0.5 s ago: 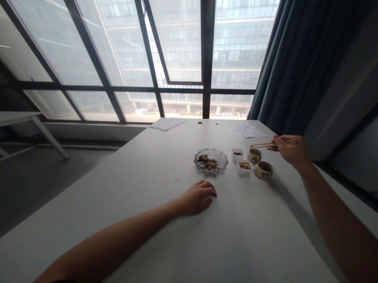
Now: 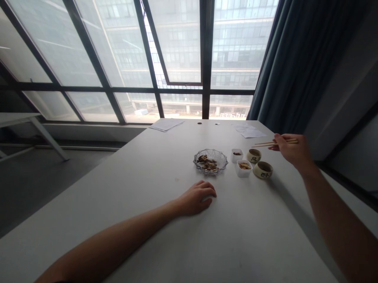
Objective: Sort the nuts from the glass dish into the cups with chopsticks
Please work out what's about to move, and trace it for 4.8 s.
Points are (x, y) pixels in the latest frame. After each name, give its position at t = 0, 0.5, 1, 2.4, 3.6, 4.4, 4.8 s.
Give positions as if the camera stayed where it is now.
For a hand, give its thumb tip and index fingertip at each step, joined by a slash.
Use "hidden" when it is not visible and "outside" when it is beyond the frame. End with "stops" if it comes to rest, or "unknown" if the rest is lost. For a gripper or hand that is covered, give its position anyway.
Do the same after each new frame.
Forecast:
pair of wooden chopsticks: (276, 143) (236, 157) (233, 162) (267, 145) (228, 162) (225, 155) (232, 150)
right hand: (270, 133)/(272, 141) (235, 150)/(234, 156) (231, 154)/(230, 160) (263, 136)/(264, 143) (227, 159)/(228, 164) (221, 147)/(221, 155) (230, 138)/(230, 149)

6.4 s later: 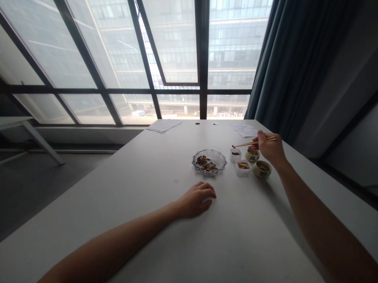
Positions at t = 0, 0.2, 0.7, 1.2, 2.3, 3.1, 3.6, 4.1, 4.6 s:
pair of wooden chopsticks: (255, 142) (255, 142) (230, 156) (233, 155) (246, 144) (234, 156) (229, 158) (232, 156) (230, 159)
right hand: (253, 128)/(253, 141) (252, 129)/(252, 140) (226, 146)/(229, 155) (229, 143)/(230, 154) (243, 135)/(243, 144) (230, 145)/(231, 153) (223, 152)/(227, 159) (230, 145)/(230, 155) (224, 149)/(228, 160)

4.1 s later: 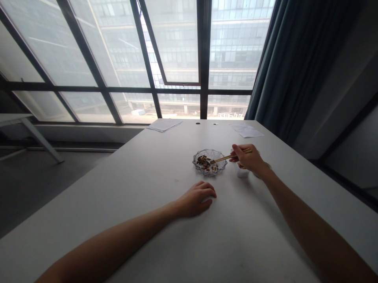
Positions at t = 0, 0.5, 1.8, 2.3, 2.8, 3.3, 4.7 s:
pair of wooden chopsticks: (232, 156) (231, 158) (227, 158) (229, 157) (231, 156) (273, 136) (289, 144)
small dark seed: hidden hidden hidden hidden (214, 162) (241, 141) (261, 157)
right hand: (230, 145)/(230, 155) (224, 149)/(228, 159) (223, 149)/(225, 158) (224, 147)/(229, 157) (228, 143)/(229, 156) (276, 120)/(272, 134) (285, 130)/(285, 138)

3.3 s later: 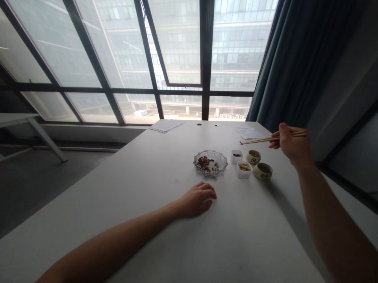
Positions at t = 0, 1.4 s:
pair of wooden chopsticks: (274, 138) (290, 146)
small dark seed: (242, 143) (261, 159)
right hand: (277, 122)/(273, 136) (286, 132)/(286, 140)

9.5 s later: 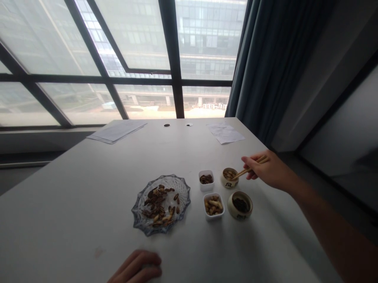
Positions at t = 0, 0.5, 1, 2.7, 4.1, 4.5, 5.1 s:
pair of wooden chopsticks: (250, 167) (260, 164) (268, 175) (219, 185) (224, 174) (221, 175) (221, 182)
right hand: (236, 158)/(244, 170) (251, 150)/(253, 162) (264, 161)/(259, 169) (209, 175)/(216, 193) (214, 163)/(220, 178) (212, 165)/(218, 182) (209, 173)/(208, 189)

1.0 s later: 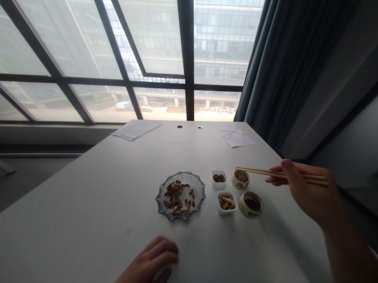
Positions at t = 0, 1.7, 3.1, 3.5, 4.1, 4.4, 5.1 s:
pair of wooden chopsticks: (280, 175) (235, 181) (239, 172) (236, 173) (239, 177) (194, 196) (192, 202)
right hand: (277, 162)/(271, 169) (226, 172)/(231, 188) (230, 162)/(234, 176) (229, 163)/(232, 179) (231, 168)/(227, 183) (190, 188)/(191, 202) (188, 194)/(190, 207)

